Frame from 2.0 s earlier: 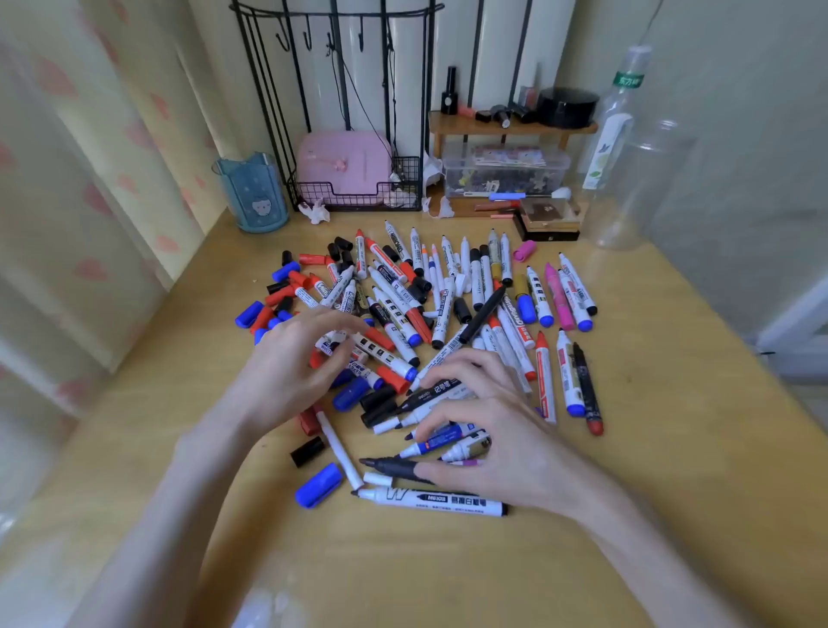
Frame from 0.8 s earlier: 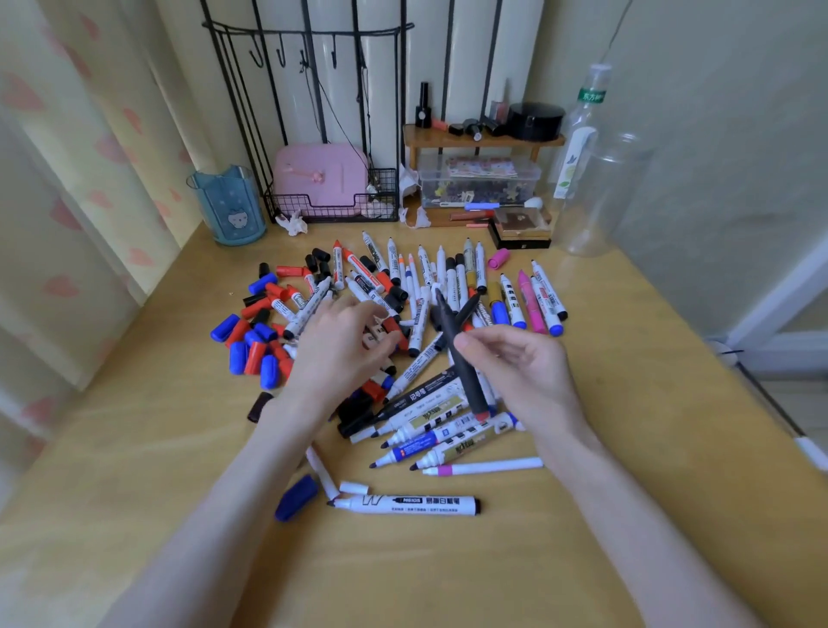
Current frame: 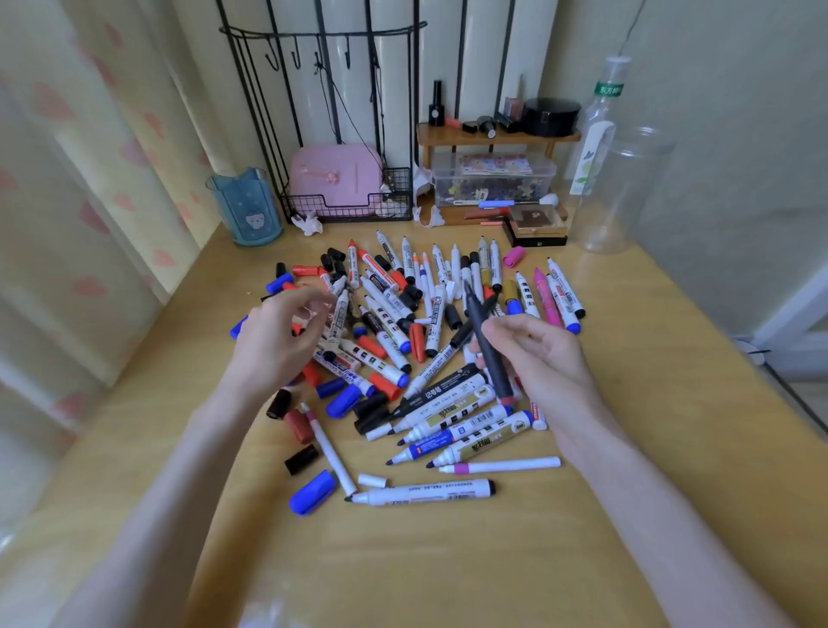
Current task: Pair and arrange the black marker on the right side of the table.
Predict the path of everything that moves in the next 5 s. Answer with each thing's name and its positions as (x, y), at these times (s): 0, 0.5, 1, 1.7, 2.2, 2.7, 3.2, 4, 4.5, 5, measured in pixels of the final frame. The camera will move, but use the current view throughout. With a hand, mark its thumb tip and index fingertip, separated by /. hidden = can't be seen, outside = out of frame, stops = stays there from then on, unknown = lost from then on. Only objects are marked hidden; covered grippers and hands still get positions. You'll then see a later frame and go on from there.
black marker with red end: (489, 346) (446, 341) (453, 350) (437, 351) (420, 370) (415, 374) (418, 365) (423, 361) (426, 358) (431, 344)
red marker cap: hidden hidden (270, 352) (330, 366) (346, 378) (357, 376) (271, 375) (269, 377) (262, 375) (262, 375)
left hand: (318, 313)/(335, 302) (277, 347)/(296, 327) (276, 357)/(274, 345) (342, 382)/(337, 356) (367, 390)/(360, 378) (379, 386)/(375, 369) (286, 388)/(284, 373) (322, 375)/(305, 354) (314, 373)/(309, 353) (342, 358)/(332, 346)
right hand: (490, 324)/(483, 324) (441, 348)/(440, 333) (447, 357)/(445, 337) (433, 360)/(424, 339) (420, 375)/(409, 354) (414, 374)/(403, 354) (419, 371)/(414, 350) (427, 367)/(419, 346) (427, 365)/(421, 345) (436, 351)/(429, 329)

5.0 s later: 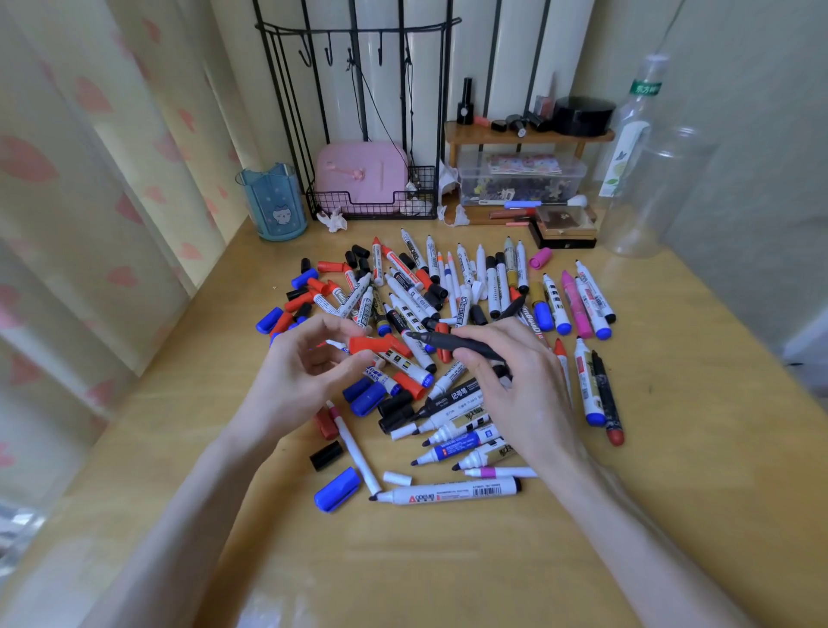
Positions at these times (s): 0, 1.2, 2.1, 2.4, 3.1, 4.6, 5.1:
black marker with red end: (459, 344) (440, 366) (446, 373) (487, 337) (476, 344) (474, 346) (463, 347)
red marker cap: (370, 344) (378, 370) (392, 373) (328, 349) hidden (337, 377) (337, 377)
red marker cap: hidden hidden hidden hidden hidden (316, 327) (357, 347)
left hand: (370, 355)/(360, 342) (392, 379)/(382, 370) (407, 381)/(403, 369) (335, 355)/(337, 341) (345, 327)/(346, 309) (319, 342)/(317, 322) (376, 354)/(380, 339)
right hand: (465, 352)/(458, 328) (452, 371)/(441, 346) (444, 378)/(432, 356) (489, 344)/(487, 324) (476, 352)/(474, 332) (473, 355)/(472, 335) (467, 356)/(462, 331)

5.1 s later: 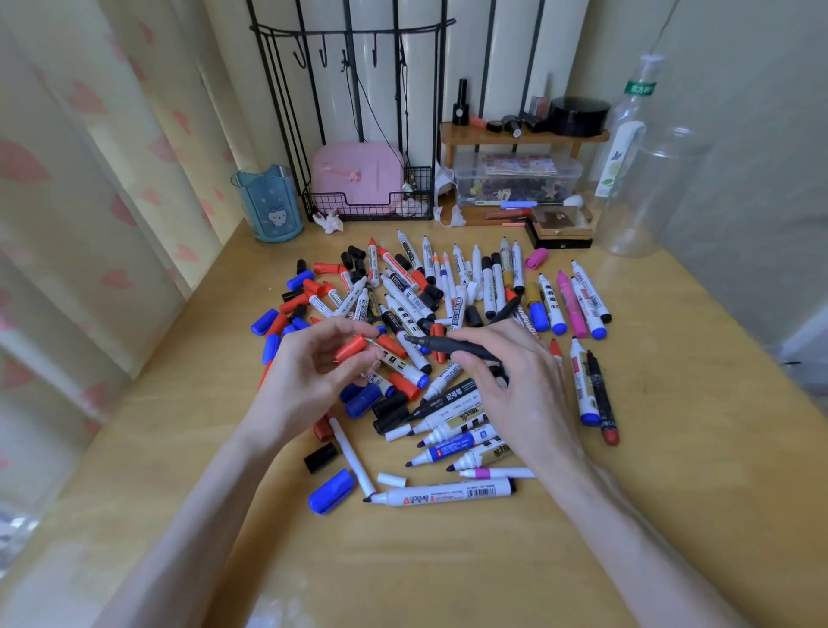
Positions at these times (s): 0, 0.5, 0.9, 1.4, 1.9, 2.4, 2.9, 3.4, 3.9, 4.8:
black marker with red end: (457, 347) (438, 359) (436, 367) (491, 338) (475, 346) (482, 344) (485, 344) (484, 343) (469, 354) (468, 351)
red marker cap: (351, 348) (373, 361) (384, 366) (313, 349) hidden hidden hidden hidden hidden hidden
red marker cap: hidden hidden hidden hidden hidden (386, 340) (389, 331) (389, 328) (400, 352) (397, 348)
left hand: (370, 355)/(374, 340) (388, 368)/(393, 355) (402, 376)/(386, 375) (329, 358)/(330, 347) (324, 369)/(333, 353) (404, 339)/(378, 329) (407, 338)/(389, 335) (398, 338)/(401, 325) (415, 362)/(409, 347) (413, 355)/(413, 338)
right hand: (461, 356)/(456, 331) (447, 365)/(439, 339) (441, 371)/(433, 348) (494, 341)/(487, 324) (477, 351)/(470, 331) (484, 351)/(479, 332) (485, 350)/(480, 333) (484, 350)/(479, 331) (470, 360)/(462, 339) (468, 356)/(463, 339)

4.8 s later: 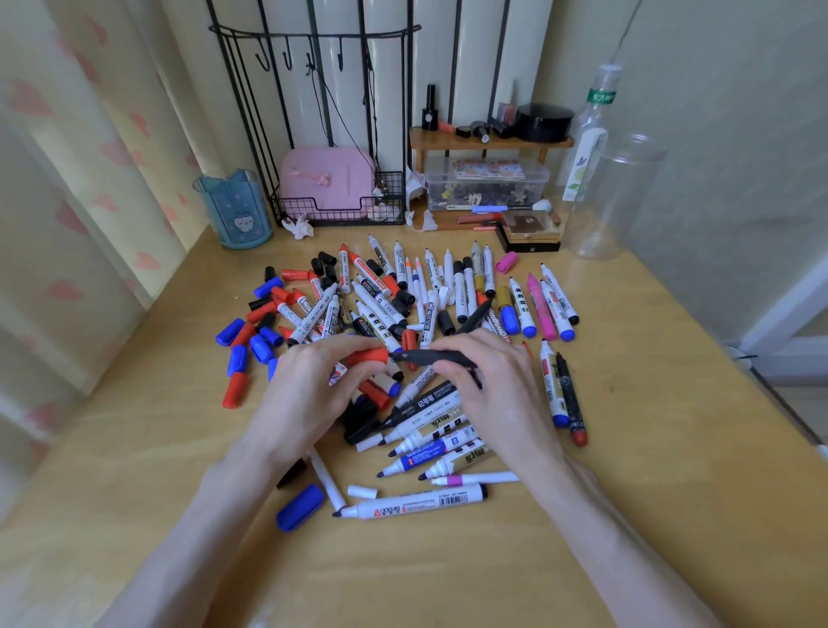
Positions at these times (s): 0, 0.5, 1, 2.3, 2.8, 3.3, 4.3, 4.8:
black marker with red end: (439, 357) (487, 339) (439, 369) (395, 518) (401, 521) stops
slim all-black marker: (476, 316) (476, 316) (476, 316) (476, 316) (476, 316) (476, 316) (489, 304) (562, 300)
red marker cap: (366, 356) (346, 373) (326, 362) hidden hidden hidden hidden hidden
left hand: (383, 363)/(382, 345) (352, 381)/(356, 357) (335, 367)/(338, 348) (306, 341)/(343, 331) (300, 343)/(335, 338) (324, 337)/(345, 323) (435, 319)/(450, 300) (434, 317)/(451, 305)
right hand: (438, 362)/(433, 345) (478, 338)/(483, 332) (440, 379)/(425, 356) (410, 512)/(395, 493) unknown

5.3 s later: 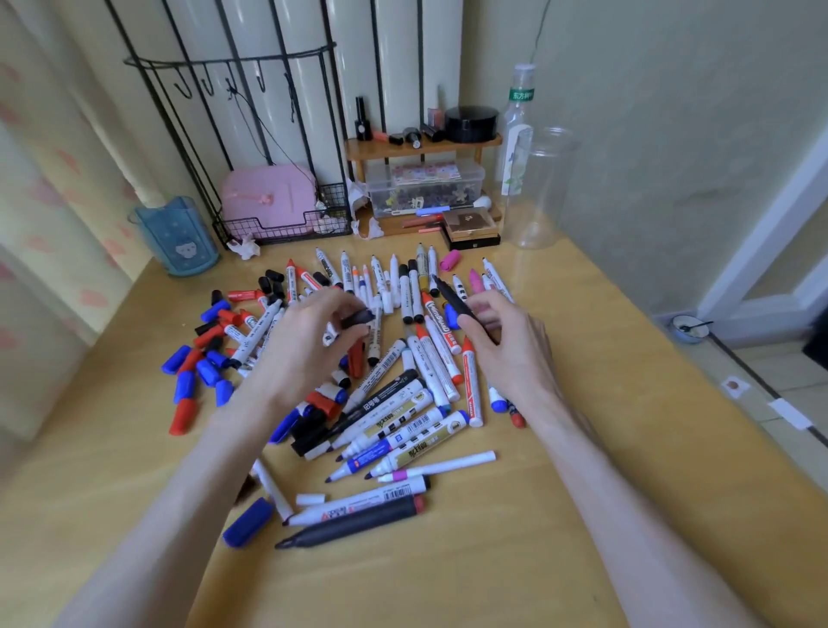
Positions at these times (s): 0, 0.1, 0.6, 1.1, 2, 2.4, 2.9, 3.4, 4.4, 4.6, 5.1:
slim all-black marker: (455, 302) (448, 319) (368, 364) (362, 371) (352, 377) (345, 379) (328, 386) (314, 387) (578, 373) (588, 384) (552, 390)
black cap with clip: (357, 319) (327, 339) (311, 387) (314, 387) (316, 388) (316, 386) (314, 389) (308, 390) (551, 331) (558, 340) hidden
left hand: (362, 328)/(361, 314) (331, 349)/(326, 335) (318, 395)/(317, 385) (321, 395)/(323, 383) (326, 395)/(330, 380) (324, 394)/(330, 378) (317, 386)/(329, 387) (312, 386)/(325, 390) (429, 349)/(437, 329) (427, 351)/(437, 336) (347, 366)/(364, 349)
right hand: (463, 318)/(463, 312) (451, 325)/(443, 312) (399, 362)/(383, 352) (398, 366)/(382, 356) (387, 376)/(374, 360) (382, 375)/(365, 363) (377, 380)/(364, 365) (376, 381)/(356, 362) (553, 349)/(569, 357) (560, 358)/(579, 362) (537, 330)/(550, 328)

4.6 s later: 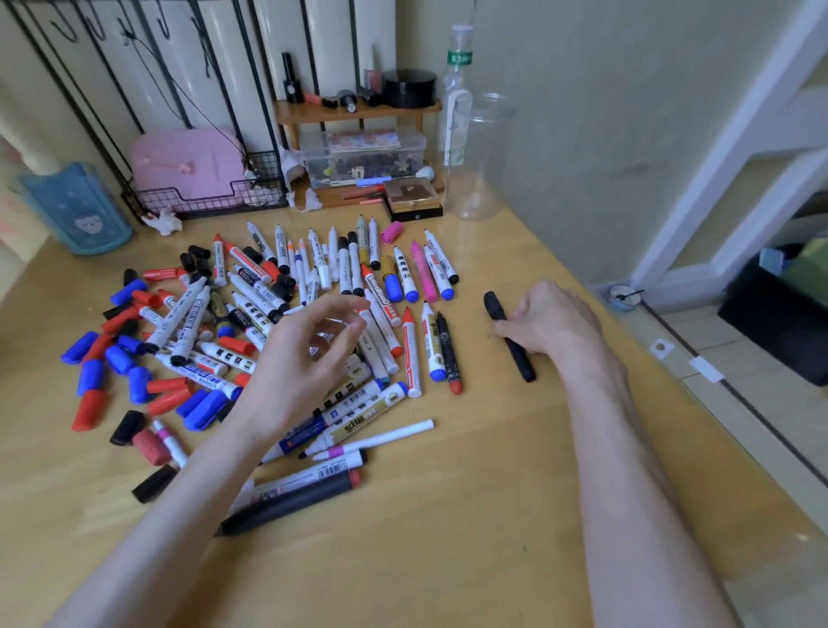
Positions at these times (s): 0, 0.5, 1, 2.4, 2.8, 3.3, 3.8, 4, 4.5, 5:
slim all-black marker: (514, 344) (475, 351) stops
slim white marker: (344, 267) (344, 267) (344, 267) (344, 267) (344, 267) (333, 254) (296, 325) (277, 361) (329, 323) (290, 348)
short black marker cap: (127, 427) (127, 427) (127, 427) (127, 427) (127, 427) (127, 427) (127, 427) (127, 427) (165, 363) (221, 373)
left hand: (359, 322)/(370, 307) (272, 342)/(290, 324) (228, 357)/(247, 338) (240, 333)/(259, 318) (259, 300)/(276, 289) (259, 291)/(276, 274) (260, 343)/(255, 346) (262, 371)/(257, 368) (179, 372)/(175, 334) (226, 385)/(214, 372)
right hand: (497, 325)/(514, 328) (474, 298)/(486, 296) (429, 342)/(452, 341) (342, 295)/(356, 282) (327, 286)/(363, 272) (338, 272)/(354, 279) (306, 324)/(311, 315) (282, 368)/(281, 354) (351, 325)/(343, 312) (316, 345)/(291, 331)

